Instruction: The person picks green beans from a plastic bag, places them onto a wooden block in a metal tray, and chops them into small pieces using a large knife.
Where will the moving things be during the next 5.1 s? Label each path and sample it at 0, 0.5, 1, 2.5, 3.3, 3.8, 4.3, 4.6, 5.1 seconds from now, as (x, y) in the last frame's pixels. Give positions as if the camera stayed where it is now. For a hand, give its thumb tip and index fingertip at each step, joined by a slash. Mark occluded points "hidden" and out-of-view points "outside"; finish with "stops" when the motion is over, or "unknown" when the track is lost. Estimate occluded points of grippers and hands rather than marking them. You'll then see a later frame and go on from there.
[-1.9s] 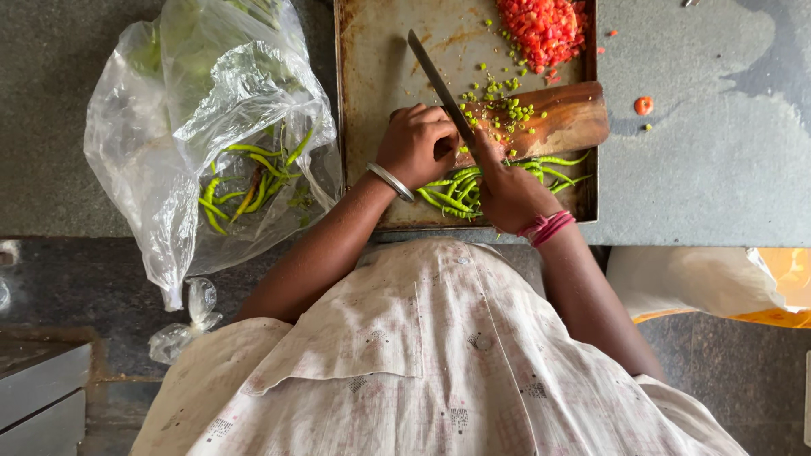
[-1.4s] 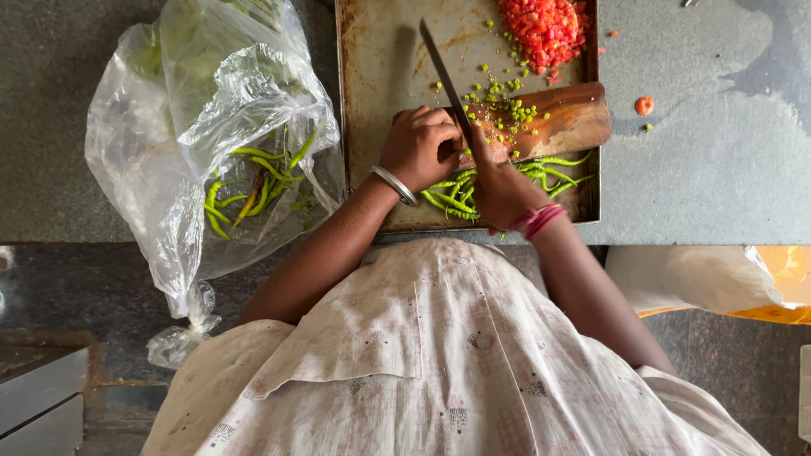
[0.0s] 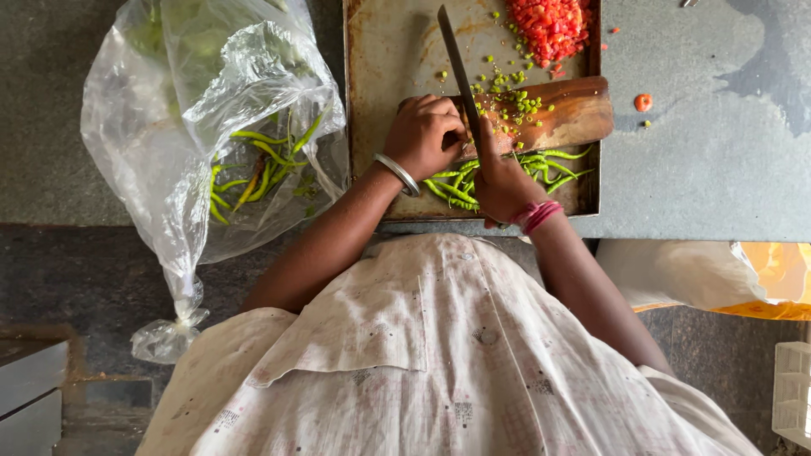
large knife with green handle: (464, 85) (457, 79) (464, 94) (467, 89) (495, 86) (499, 77) (493, 85) (500, 101) (431, 112)
slender green bean: (465, 142) (460, 145) (467, 147) (323, 136) outside stops
slender green bean: hidden hidden hidden hidden hidden hidden hidden (409, 162) (408, 135)
left hand: (462, 142)/(456, 141) (460, 144)/(456, 144) (463, 149)/(458, 147) (333, 143)/(329, 138) outside (417, 118)/(411, 113) (435, 170)/(439, 158) (402, 166)/(407, 151) (387, 134)/(396, 129)
right hand: (479, 176)/(490, 122) (471, 179)/(490, 123) (479, 185)/(485, 125) (481, 186)/(501, 128) (497, 175)/(528, 121) (506, 171)/(535, 117) (512, 185)/(532, 125) (509, 193)/(528, 140) (470, 190)/(471, 136)

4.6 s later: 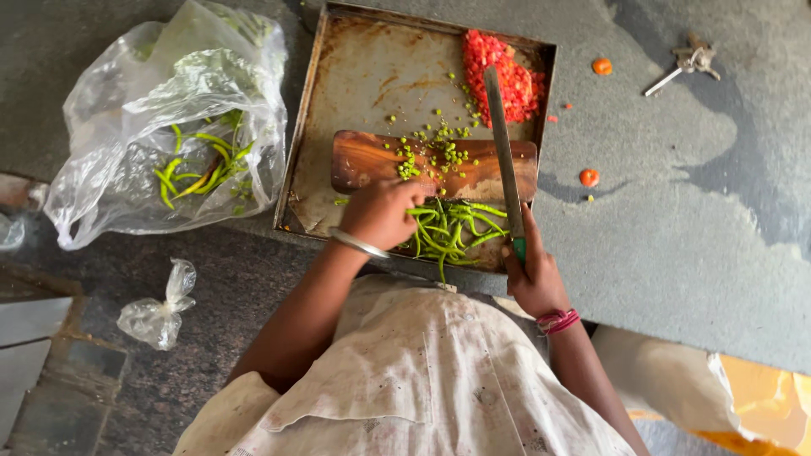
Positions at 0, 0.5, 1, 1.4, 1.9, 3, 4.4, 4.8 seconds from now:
large knife with green handle: (506, 165) (442, 167) (433, 161) (426, 142) (434, 130) (430, 126) (429, 122) (428, 151)
slender green bean: (416, 210) (419, 184) (427, 193) (414, 175) stops
left hand: (409, 213)/(415, 200) (399, 181)/(408, 177) (412, 192)/(415, 191) (420, 177)/(418, 176) (424, 175)/(419, 173) (422, 180)/(418, 176) stops
right hand: (506, 250)/(529, 203) (471, 242)/(476, 193) (460, 240)/(459, 185) (453, 231)/(446, 160) (444, 221)/(456, 164) (439, 211)/(455, 159) (436, 208)/(450, 156) (445, 226)/(450, 170)

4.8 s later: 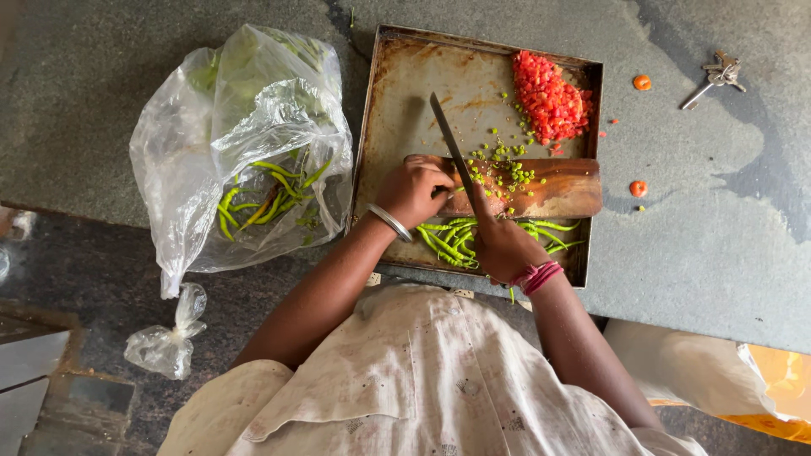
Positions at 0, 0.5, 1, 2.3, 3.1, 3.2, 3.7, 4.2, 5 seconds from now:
large knife with green handle: (459, 160) (454, 150) (460, 138) (459, 152) (450, 143) (458, 141) (456, 143) (446, 143) (447, 142)
right hand: (477, 236)/(481, 179) (467, 232)/(479, 176) (467, 219)/(483, 169) (478, 222)/(491, 220) (471, 216)/(484, 216) stops

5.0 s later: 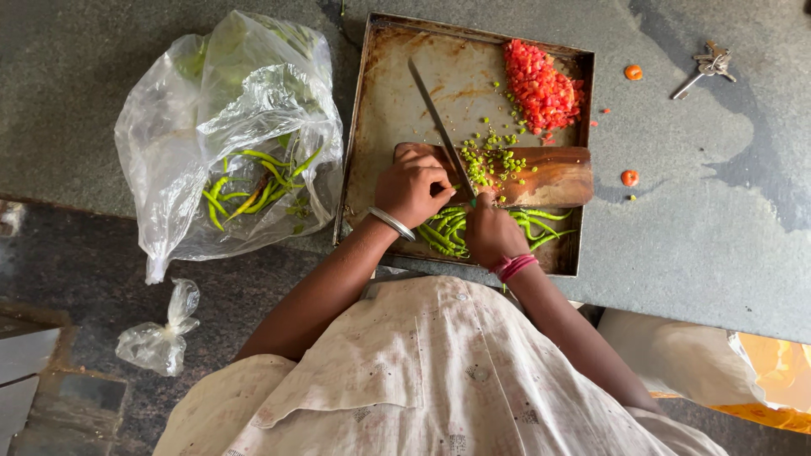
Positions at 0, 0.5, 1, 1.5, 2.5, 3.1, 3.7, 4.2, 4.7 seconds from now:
large knife with green handle: (445, 137) (440, 137) (458, 126) (457, 137) (445, 134) (440, 134) (479, 125) (514, 121) (531, 118)
left hand: (449, 190)/(441, 191) (451, 190)/(443, 190) (462, 191)/(451, 177) (450, 191)/(443, 192) (453, 191)/(447, 190) (453, 192)/(448, 191) (450, 192)/(444, 188) (374, 25)/(371, 21) (475, 208)/(472, 207)
right hand: (470, 208)/(485, 204) (470, 214)/(484, 208) (477, 210)/(490, 208) (475, 208)/(488, 204) (471, 211)/(486, 208) (470, 210)/(484, 204) (496, 205)/(505, 205) (517, 207)/(524, 209) (529, 204)/(536, 211)

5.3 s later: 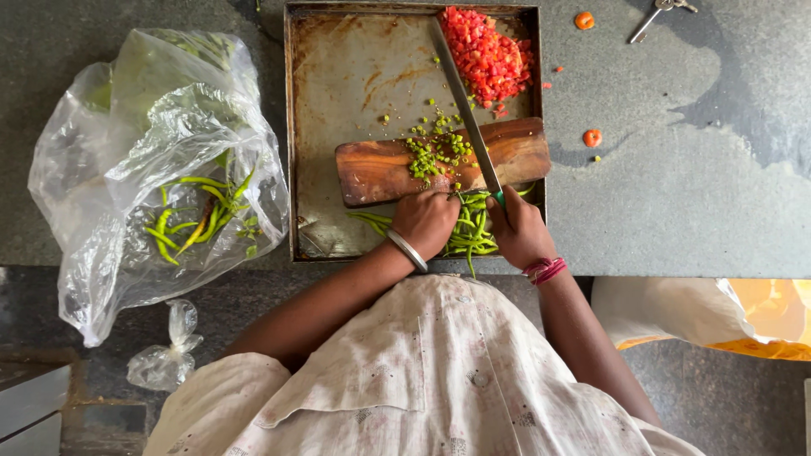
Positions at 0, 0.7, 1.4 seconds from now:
large knife with green handle: (468, 117) (383, 150) (411, 140)
curved green bean: (456, 196) (359, 167) (390, 166)
left hand: (451, 207)/(448, 212) (346, 161)/(325, 153) (393, 170)/(389, 146)
right hand: (489, 200)/(497, 208) (434, 211)/(443, 209) (448, 208)/(459, 199)

